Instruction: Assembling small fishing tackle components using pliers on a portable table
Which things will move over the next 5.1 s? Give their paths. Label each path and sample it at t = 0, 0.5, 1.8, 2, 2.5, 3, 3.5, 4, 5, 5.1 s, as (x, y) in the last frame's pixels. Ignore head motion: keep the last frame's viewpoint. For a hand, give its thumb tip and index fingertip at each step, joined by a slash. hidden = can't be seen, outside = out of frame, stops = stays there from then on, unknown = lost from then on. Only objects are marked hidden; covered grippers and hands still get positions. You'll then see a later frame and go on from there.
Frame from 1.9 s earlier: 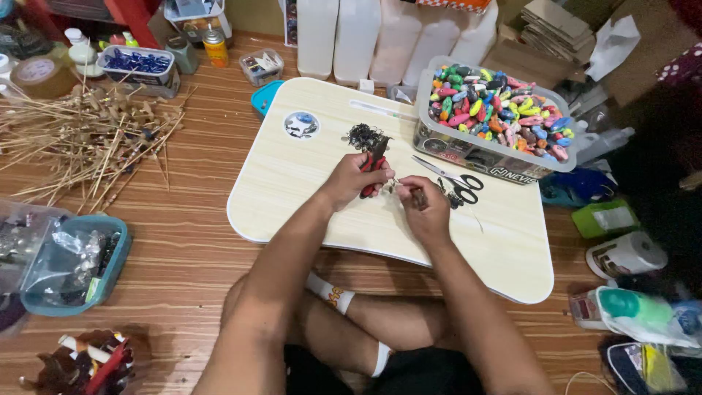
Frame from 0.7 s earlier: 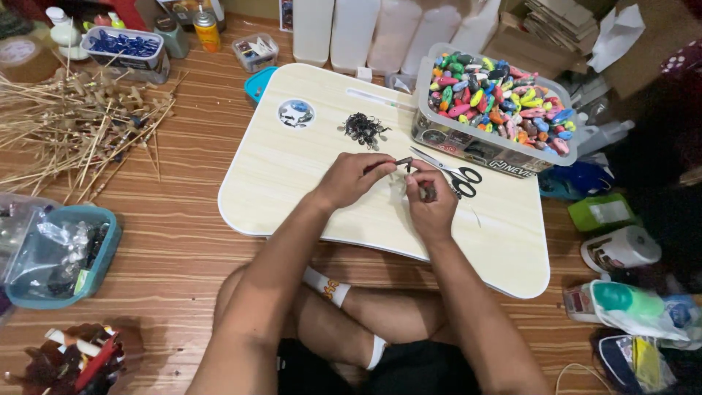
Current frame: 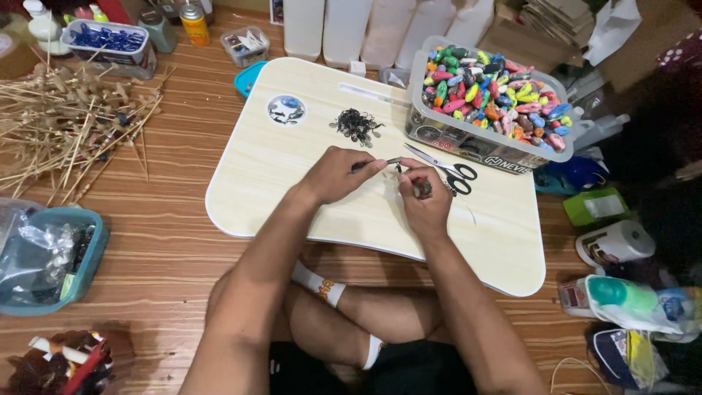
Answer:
pliers with red and black handles: (369, 165) (368, 165) (348, 122) (360, 115) (371, 109) (371, 102) (371, 100) (375, 98) (369, 92) (369, 90)
red-handled needle-nose pliers: (422, 188) (421, 188) (396, 173) (398, 164) (400, 156) (406, 142) (407, 138) (412, 136) (405, 144) (409, 142)
small fishing hook with metal blade: (398, 168) (398, 167) (377, 125) (387, 118) (397, 114) (398, 104) (401, 101) (403, 103) (400, 94) (400, 92)
left hand: (380, 165)/(377, 172) (381, 165)/(377, 173) (366, 120)/(342, 144) (377, 112)/(349, 133) (389, 110)/(363, 122) (386, 102)/(371, 112) (389, 98)/(375, 106) (391, 96)/(379, 100) (386, 90)/(371, 94) (385, 89)/(371, 94)
right hand: (400, 176)/(403, 179) (402, 176)/(403, 179) (401, 195)/(398, 155) (398, 184)/(402, 142) (397, 167)/(406, 129) (404, 154)/(408, 116) (406, 149)/(410, 114) (410, 148)/(415, 110) (402, 154)/(412, 112) (407, 150)/(419, 108)

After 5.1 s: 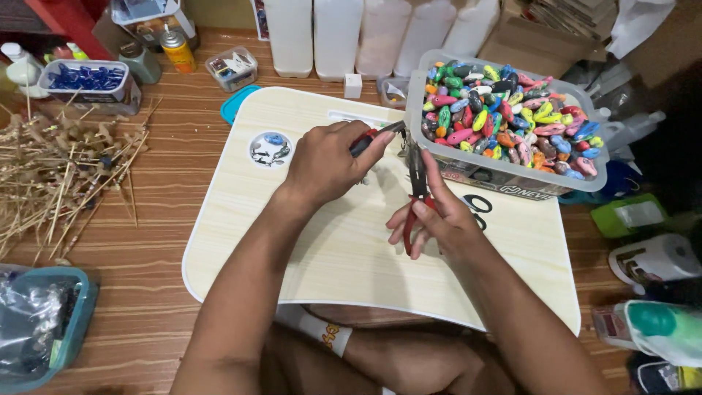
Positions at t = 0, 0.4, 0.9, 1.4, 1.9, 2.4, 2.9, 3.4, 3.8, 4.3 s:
pliers with red and black handles: (365, 139) (366, 142) (377, 151) (378, 152) (370, 144) (362, 141) (335, 146) (361, 150) (365, 158) (376, 161)
red-handled needle-nose pliers: (419, 194) (414, 198) (420, 194) (423, 193) (441, 187) (456, 180) (506, 168) (463, 199) (445, 203) (458, 190)
small fishing hook with metal blade: (404, 139) (404, 139) (412, 146) (415, 148) (407, 140) (394, 138) hidden hidden hidden hidden
left hand: (384, 140)/(368, 141) (386, 141)/(368, 149) (396, 149)/(378, 158) (400, 149)/(385, 157) (388, 142)/(370, 149) (382, 140)/(364, 148) (350, 152)/(329, 151) (371, 157)/(361, 147) (372, 166)/(364, 157) (388, 170)/(379, 167)
right hand: (417, 206)/(428, 150) (413, 210)/(420, 156) (420, 202)/(428, 154) (424, 201)/(432, 152) (435, 199)/(442, 151) (440, 187)/(446, 149) (483, 171)/(486, 157) (457, 217)/(458, 205) (441, 232)/(445, 220) (454, 203)/(453, 204)

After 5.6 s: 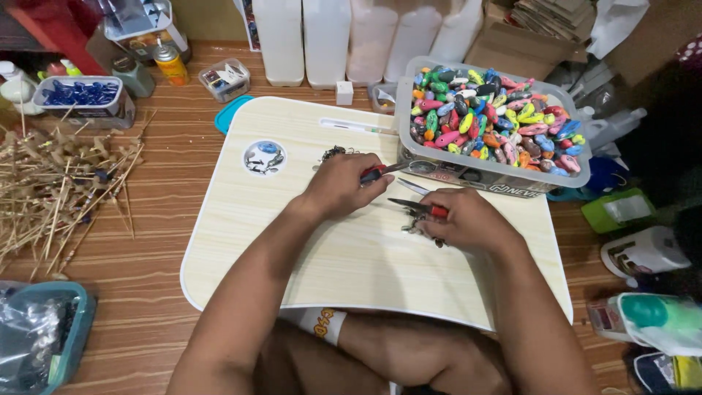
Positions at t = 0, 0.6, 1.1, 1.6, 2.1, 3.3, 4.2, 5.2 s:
pliers with red and black handles: (374, 173) (392, 189) (393, 182) (392, 173) (392, 182) (382, 207) (398, 181) (408, 187)
red-handled needle-nose pliers: (430, 211) (450, 197) (447, 195) (453, 191) (473, 185) (474, 181) (453, 201) (444, 204)
small bunch of dark hooks with blades: (415, 227) (419, 207) (419, 191) (417, 193) (423, 201) (403, 228) stops
left hand: (386, 182)/(377, 180) (413, 212)/(411, 199) (411, 202)/(409, 190) (408, 188)/(408, 177) (408, 197)/(409, 187) (379, 224)/(383, 220) (423, 198)/(418, 183) (423, 196)/(422, 180)
right hand: (429, 233)/(425, 218) (428, 212)/(423, 193) (427, 206)/(427, 195) (427, 207)/(429, 199) (438, 206)/(442, 195) (443, 185)/(441, 176) (422, 191)/(431, 185) (419, 194)/(422, 183)

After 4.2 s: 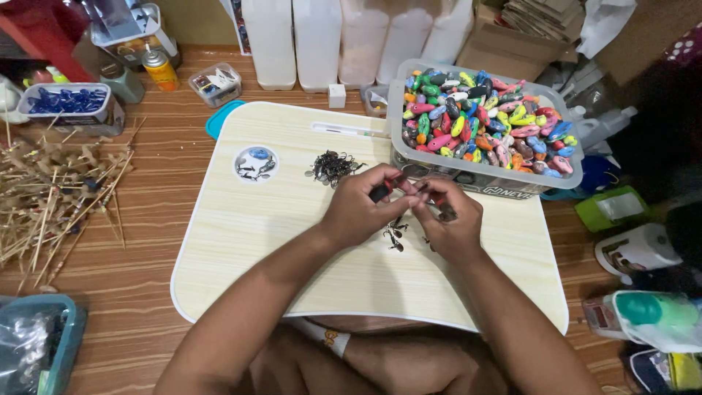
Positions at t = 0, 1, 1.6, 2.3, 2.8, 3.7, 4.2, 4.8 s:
pliers with red and black handles: (387, 187) (397, 192) (388, 185) (388, 183) (382, 174) (389, 183) (387, 187) (368, 144)
red-handled needle-nose pliers: (443, 205) (435, 208) (439, 203) (441, 208) (444, 206) (447, 212) (446, 215) (432, 186)
small fishing hook with metal blade: (419, 195) hidden (409, 191) (407, 190) (402, 190) (421, 185) (421, 184) (399, 150)
left hand: (413, 203)/(408, 188) (413, 201)/(412, 185) (401, 194)/(399, 181) (402, 184)/(397, 177) (403, 190)/(396, 183) (391, 193)/(399, 197) (395, 197)/(391, 202) (385, 147)/(359, 152)
right hand: (412, 195)/(421, 189) (410, 199)/(412, 188) (412, 197)/(426, 163) (409, 200)/(429, 164) (408, 195)/(420, 186) (430, 194)/(433, 196) (429, 193)/(432, 195) (417, 195)/(415, 180)

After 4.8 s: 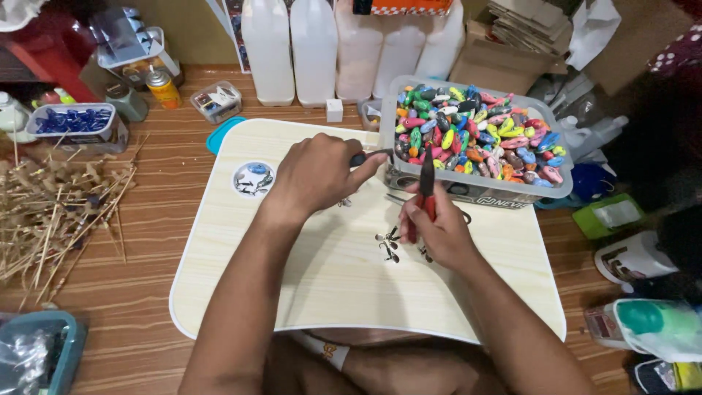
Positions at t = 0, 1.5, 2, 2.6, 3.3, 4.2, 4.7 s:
red-handled needle-nose pliers: (426, 197) (410, 211) (407, 208) (407, 211) (400, 211) (413, 214) (409, 217)
left hand: (377, 161)/(352, 166) (389, 164)/(368, 169) (388, 163)/(366, 174) (369, 155)/(348, 162) (378, 168)/(356, 173) (369, 157)/(348, 164) (374, 164)/(352, 167)
right hand: (411, 206)/(408, 192) (411, 215)/(413, 169) (406, 215)/(411, 166) (402, 222)/(410, 166) (395, 224)/(401, 174) (413, 220)/(408, 167) (410, 223)/(401, 173)

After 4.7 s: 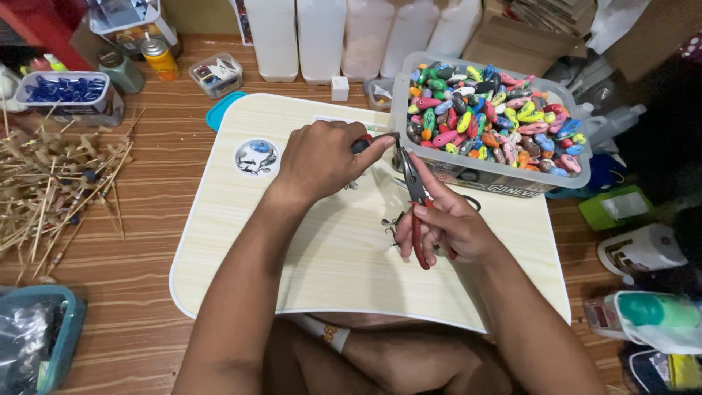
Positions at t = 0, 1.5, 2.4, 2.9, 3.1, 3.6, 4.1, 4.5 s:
pliers with red and black handles: (364, 144) (357, 139) (402, 157) (392, 144) (392, 144) (388, 149) (389, 151) (396, 164)
red-handled needle-nose pliers: (420, 201) (443, 198) (457, 200) (469, 158) (472, 186) (465, 192) (462, 193) (465, 199)
small fishing hook with metal blade: (397, 149) (390, 143) (418, 184) (406, 176) (407, 175) (408, 179) (406, 183) (412, 190)
left hand: (386, 144)/(361, 147) (379, 137)/(356, 145) (422, 169)/(413, 176) (408, 157)/(401, 160) (410, 157)/(402, 161) (407, 157)/(401, 160) (409, 162)/(403, 163) (418, 170)/(411, 170)
right hand: (421, 208)/(412, 155) (442, 212)/(423, 192) (422, 192)/(431, 190) (440, 187)/(443, 173) (452, 194)/(452, 180) (471, 200)/(464, 180) (472, 197)/(464, 184) (467, 207)/(473, 192)

